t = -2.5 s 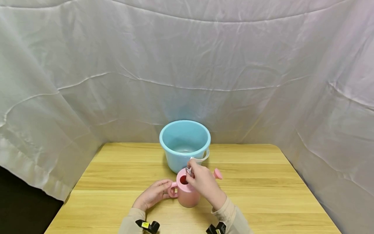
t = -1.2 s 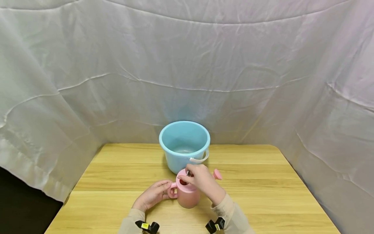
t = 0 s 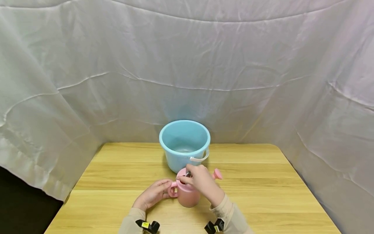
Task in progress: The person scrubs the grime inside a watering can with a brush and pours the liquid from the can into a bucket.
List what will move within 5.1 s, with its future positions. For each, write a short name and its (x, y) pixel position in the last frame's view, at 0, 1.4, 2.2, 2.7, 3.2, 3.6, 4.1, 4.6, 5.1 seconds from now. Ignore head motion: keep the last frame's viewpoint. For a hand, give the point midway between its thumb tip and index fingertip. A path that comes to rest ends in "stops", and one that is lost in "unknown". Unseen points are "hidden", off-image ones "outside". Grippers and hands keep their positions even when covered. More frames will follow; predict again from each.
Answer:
right hand: (185, 178) (184, 176) (181, 175) (181, 175) (182, 172) (182, 176) (185, 175) (187, 171) (190, 170)

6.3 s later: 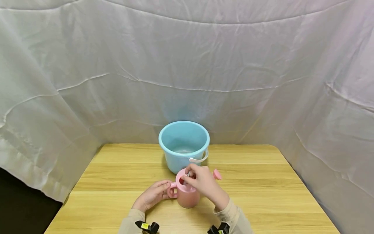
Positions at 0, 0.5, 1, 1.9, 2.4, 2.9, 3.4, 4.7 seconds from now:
right hand: (185, 176) (187, 172) (185, 178) (188, 173) (188, 168) (187, 166) (187, 161) (200, 172)

